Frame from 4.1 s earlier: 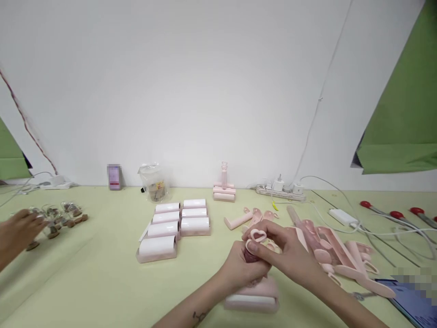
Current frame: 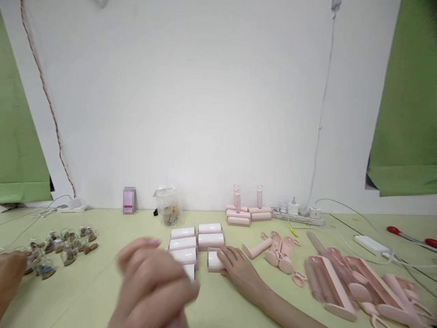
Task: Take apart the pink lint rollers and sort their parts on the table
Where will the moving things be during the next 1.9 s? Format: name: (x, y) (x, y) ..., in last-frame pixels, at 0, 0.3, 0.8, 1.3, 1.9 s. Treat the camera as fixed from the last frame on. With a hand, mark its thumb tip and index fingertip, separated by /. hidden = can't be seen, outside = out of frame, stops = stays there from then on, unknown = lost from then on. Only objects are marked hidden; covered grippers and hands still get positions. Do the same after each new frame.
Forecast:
white lint paper roll: (220, 260) (258, 264) (258, 278) (263, 281) (304, 251)
translucent pink roller cover: (218, 269) (257, 274) (253, 281) (248, 277) (271, 291)
left hand: (184, 282)/(191, 294) (254, 245)/(234, 230) (249, 255)/(242, 259) (246, 250)/(236, 255) (254, 309)/(253, 281)
right hand: (225, 270)/(216, 258) (254, 256)/(249, 249) (256, 264)/(243, 270) (253, 266)/(244, 278) (296, 237)/(282, 238)

